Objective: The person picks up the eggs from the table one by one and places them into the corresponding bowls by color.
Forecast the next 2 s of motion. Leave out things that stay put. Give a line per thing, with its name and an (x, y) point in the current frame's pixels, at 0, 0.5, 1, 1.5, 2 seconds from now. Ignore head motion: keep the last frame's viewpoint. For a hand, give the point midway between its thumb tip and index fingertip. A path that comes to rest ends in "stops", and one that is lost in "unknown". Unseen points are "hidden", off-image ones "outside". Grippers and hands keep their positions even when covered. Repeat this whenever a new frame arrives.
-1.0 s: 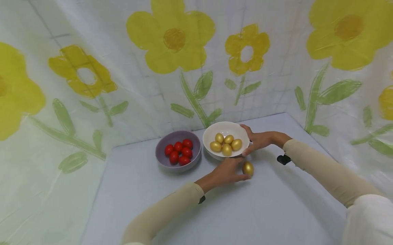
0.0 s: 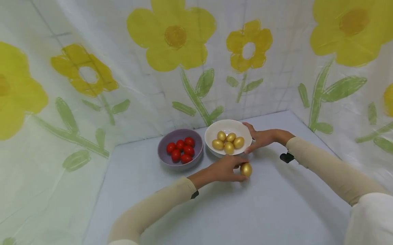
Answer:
golden egg: (246, 170) (233, 151) (223, 143) (224, 148) (223, 148)
left hand: (246, 173) (234, 153) (223, 145) (223, 149) (223, 149)

